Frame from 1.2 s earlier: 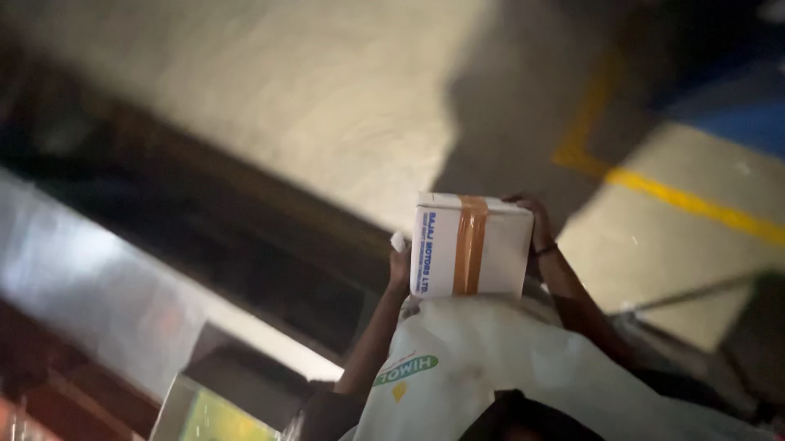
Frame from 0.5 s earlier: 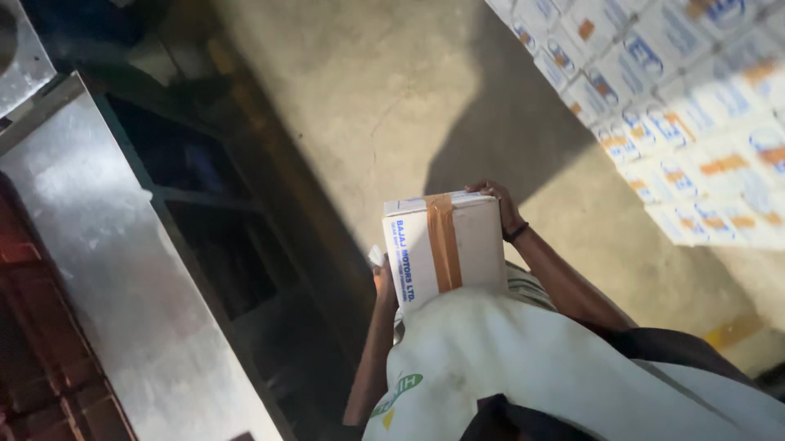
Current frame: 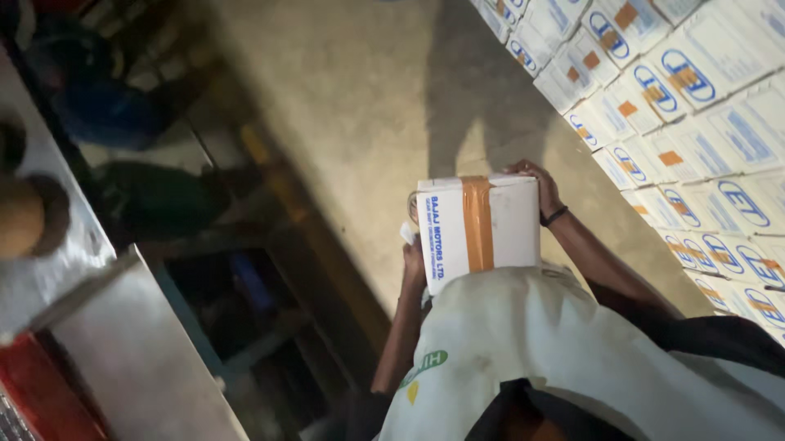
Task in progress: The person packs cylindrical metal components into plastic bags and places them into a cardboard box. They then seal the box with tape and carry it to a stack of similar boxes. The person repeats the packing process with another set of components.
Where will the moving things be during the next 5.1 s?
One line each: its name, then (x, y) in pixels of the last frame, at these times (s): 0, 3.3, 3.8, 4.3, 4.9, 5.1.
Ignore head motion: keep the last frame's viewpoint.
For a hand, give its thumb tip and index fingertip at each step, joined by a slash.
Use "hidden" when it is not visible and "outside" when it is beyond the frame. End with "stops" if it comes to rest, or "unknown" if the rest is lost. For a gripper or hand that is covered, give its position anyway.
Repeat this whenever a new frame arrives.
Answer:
sealed white carton with brown tape: (478, 233) outside outside outside hidden hidden
bundle of plastic bags: (408, 233) outside outside (583, 45) (701, 264) (727, 305)
left hand: (418, 226)/(434, 231) outside outside (587, 53)/(581, 54) (685, 269)/(686, 268) (706, 312)/(709, 306)
right hand: (518, 163)/(500, 164) outside (456, 60)/(449, 71) (424, 164)/(420, 169) (492, 224)/(483, 222) (515, 284)/(501, 278)

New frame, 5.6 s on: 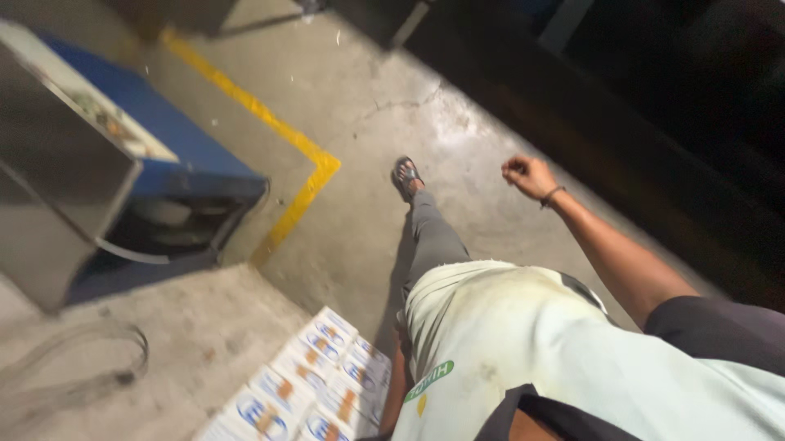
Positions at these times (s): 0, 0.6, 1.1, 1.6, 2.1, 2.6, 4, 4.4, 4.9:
bundle of plastic bags: (382, 274) (298, 54) outside outside outside outside outside outside outside
left hand: (411, 310)/(402, 312) (312, 27)/(309, 34) outside/(356, 23) outside outside outside outside outside outside
right hand: (503, 174)/(504, 172) (501, 39)/(500, 48) unknown

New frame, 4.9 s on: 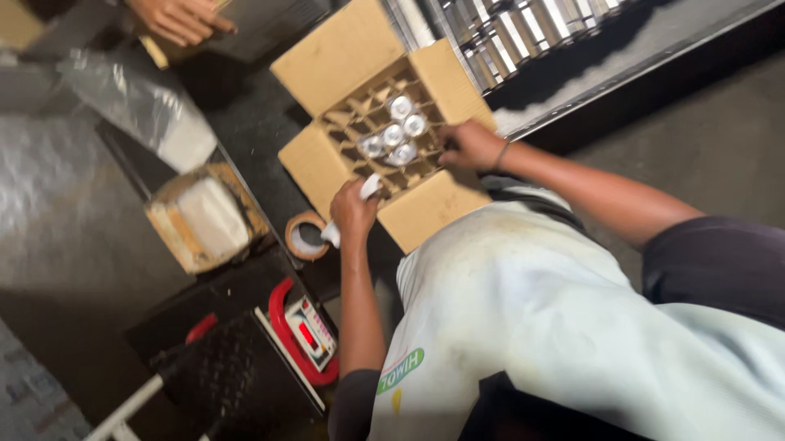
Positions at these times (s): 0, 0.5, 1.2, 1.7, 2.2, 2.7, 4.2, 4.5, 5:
bundle of plastic bags: (356, 205) (358, 205) (333, 158) (327, 154) (396, 197) (401, 154) (386, 187) stops
metal cylinder: hidden hidden hidden hidden hidden hidden (424, 165) (381, 174) (377, 162)
clear plastic bag: hidden hidden hidden hidden hidden (428, 159) (413, 159) (377, 175) (377, 162)
left hand: (378, 192)/(367, 182) (372, 189)/(375, 179) (346, 150)/(336, 143) (351, 125)/(336, 119) (384, 169)/(389, 158) (417, 131)/(418, 133) (400, 170)/(389, 177) stops
right hand: (447, 157)/(446, 142) (442, 109)/(433, 108) (451, 98)/(439, 87) (416, 73)/(400, 59) (421, 85)/(416, 74) (449, 137)/(450, 126) (443, 157)/(447, 124) (418, 179)/(400, 156) (409, 148)/(403, 130)

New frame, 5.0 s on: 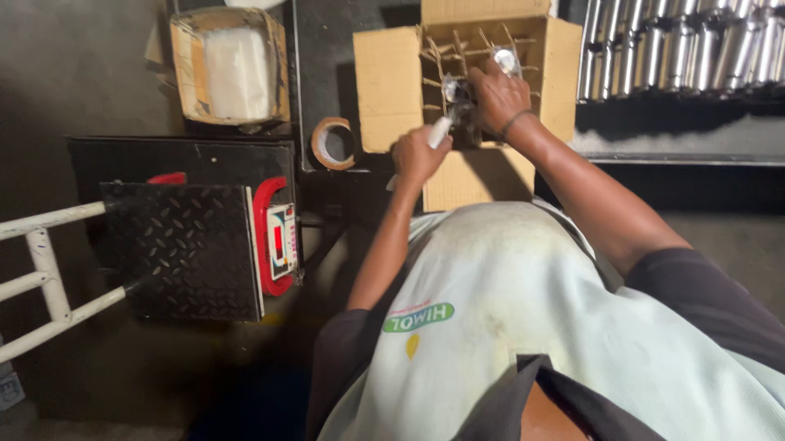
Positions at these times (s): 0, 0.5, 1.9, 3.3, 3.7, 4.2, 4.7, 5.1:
bundle of plastic bags: (429, 142) (467, 147) (427, 161) (481, 103) (491, 107) (521, 144) (425, 164) (446, 149)
metal cylinder: hidden hidden (487, 125) (452, 65) stops
clear plastic bag: hidden (510, 121) (475, 122) (452, 65) stops
metal cylinder: hidden hidden hidden hidden (673, 71) (529, 116) (506, 58) (476, 63)
clear plastic bag: hidden hidden hidden (519, 104) (536, 101) (511, 115) (493, 47) (476, 63)
left hand: (449, 136)/(438, 135) (470, 114)/(476, 103) (434, 122)/(440, 127) (504, 108)/(492, 109) (515, 105)/(503, 106) (514, 142)/(527, 128) (427, 134)/(427, 133) (448, 126)/(452, 119)
right hand: (472, 115)/(477, 95) (507, 97)/(509, 107) (492, 127)/(494, 109) (604, 110)/(644, 76) (661, 94)/(647, 110) (541, 134)/(542, 113) (508, 79)/(518, 59) (477, 96)/(484, 62)

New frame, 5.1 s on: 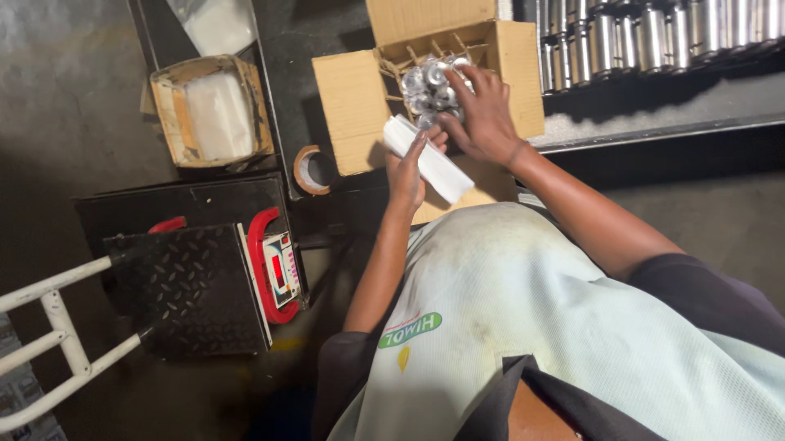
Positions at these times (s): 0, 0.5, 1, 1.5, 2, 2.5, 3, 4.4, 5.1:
bundle of plastic bags: (427, 159) (460, 155) (458, 144) (450, 118) (459, 121) (396, 179) (417, 164) (438, 128) (390, 188)
metal cylinder: hidden hidden hidden hidden (512, 127) (487, 145) (439, 146) hidden hidden
clear plastic bag: hidden hidden (491, 116) (478, 114) (478, 97) (472, 134) (439, 146) hidden hidden
metal cylinder: hidden hidden hidden hidden hidden hidden hidden (537, 86) (439, 145)
clear plastic bag: hidden hidden hidden hidden hidden hidden hidden (466, 117) (424, 145)
left hand: (424, 137)/(428, 129) (445, 126)/(453, 108) (477, 104)/(472, 105) (471, 123)/(466, 126) (484, 121)/(480, 114) (407, 146)/(402, 135) (414, 140)/(421, 129) (458, 120)/(450, 121) (378, 158)/(385, 163)
right hand: (446, 105)/(447, 71) (475, 112)/(481, 109) (514, 104)/(513, 111) (556, 110)/(582, 79) (543, 126)/(534, 116) (473, 156)/(476, 127) (444, 154)/(448, 133) (560, 85)/(547, 106) (438, 155)/(420, 130)

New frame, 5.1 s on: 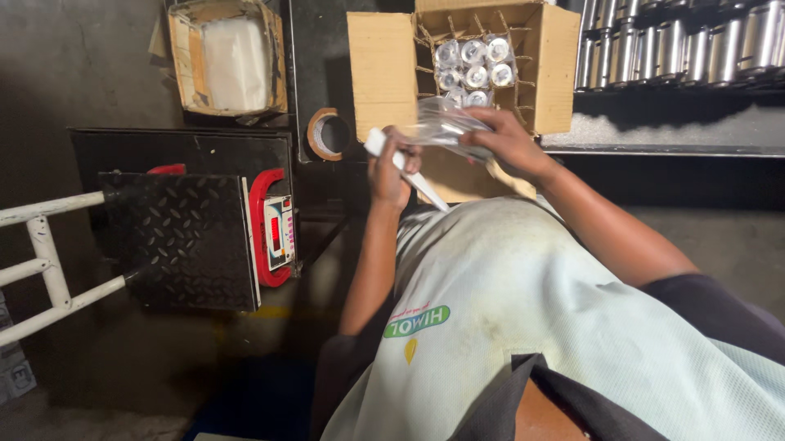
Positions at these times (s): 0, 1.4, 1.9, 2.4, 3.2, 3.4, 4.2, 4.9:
bundle of plastic bags: (402, 165) (460, 105) (456, 129) (431, 159) (486, 134) (477, 91) (477, 91) (442, 148)
metal cylinder: (461, 126) hidden hidden hidden (420, 128) (420, 128) (420, 128) hidden
clear plastic bag: (444, 125) hidden hidden hidden (420, 128) (420, 128) (420, 128) hidden
metal cylinder: hidden hidden (508, 122) (473, 128) stops
clear plastic bag: hidden (496, 102) (501, 135) (473, 128) stops
metal cylinder: hidden hidden hidden hidden hidden hidden (528, 101) (492, 129)
clear plastic bag: hidden hidden hidden hidden (516, 105) (491, 126) (497, 98) (492, 129)
left hand: (394, 132)/(401, 138) (482, 97)/(475, 101) (470, 98)/(480, 104) (434, 136)/(443, 134) (494, 103)/(494, 83) (491, 95)/(491, 100) (491, 91)/(493, 92) (447, 127)/(454, 118)
right hand: (458, 136)/(444, 109) (668, 36)/(691, 28) (515, 118)/(507, 100) (488, 160)/(496, 111) (534, 86)/(537, 92) (518, 123)/(529, 101) (569, 104)/(556, 103) (506, 163)/(512, 108)

